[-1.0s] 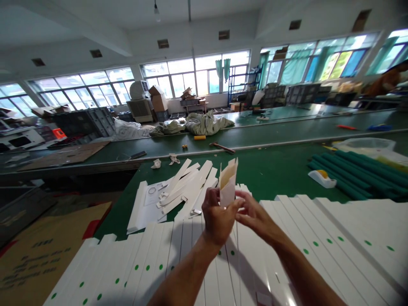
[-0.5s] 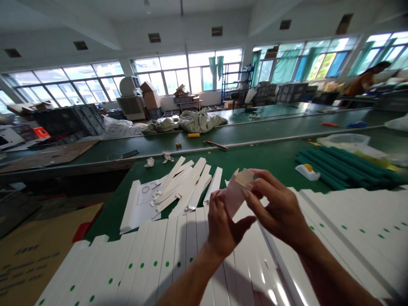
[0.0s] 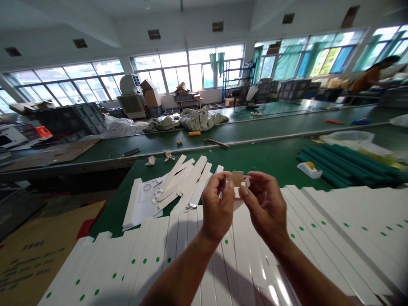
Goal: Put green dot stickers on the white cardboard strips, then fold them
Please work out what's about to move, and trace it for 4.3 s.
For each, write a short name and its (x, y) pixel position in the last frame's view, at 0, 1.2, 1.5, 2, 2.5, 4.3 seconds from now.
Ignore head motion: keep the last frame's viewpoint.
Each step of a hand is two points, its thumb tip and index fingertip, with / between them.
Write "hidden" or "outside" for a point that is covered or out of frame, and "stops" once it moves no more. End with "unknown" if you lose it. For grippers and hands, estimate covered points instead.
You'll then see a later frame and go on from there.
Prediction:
white cardboard box strip: (236, 190) (228, 195) (232, 200) (230, 201) (233, 204) hidden
left hand: (230, 182)/(231, 175) (248, 206)/(211, 170) (248, 201)/(216, 170) (246, 203)/(211, 171) (246, 205)/(212, 172) (262, 196)/(244, 175)
right hand: (243, 189)/(248, 177) (235, 189)/(225, 189) (234, 199)/(230, 194) (231, 193)/(237, 197) (233, 197)/(241, 200) (224, 218)/(223, 205)

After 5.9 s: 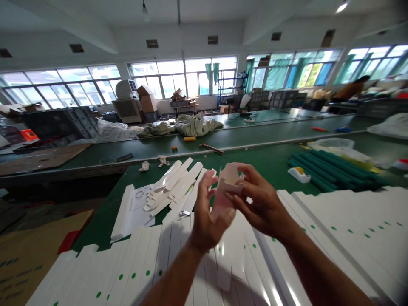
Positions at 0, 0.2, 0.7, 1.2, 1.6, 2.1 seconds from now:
white cardboard box strip: (224, 202) (224, 209) (215, 212) (212, 213) (215, 212) (221, 215)
left hand: (232, 200)/(210, 175) (210, 190)/(213, 177) (205, 191)/(205, 177) (209, 187)/(205, 170) (198, 186)/(201, 178) (235, 210)/(201, 182)
right hand: (233, 195)/(228, 196) (229, 210)/(225, 209) (222, 195)/(222, 188) (214, 187)/(217, 185) (217, 187)/(215, 189) (221, 207)/(216, 203)

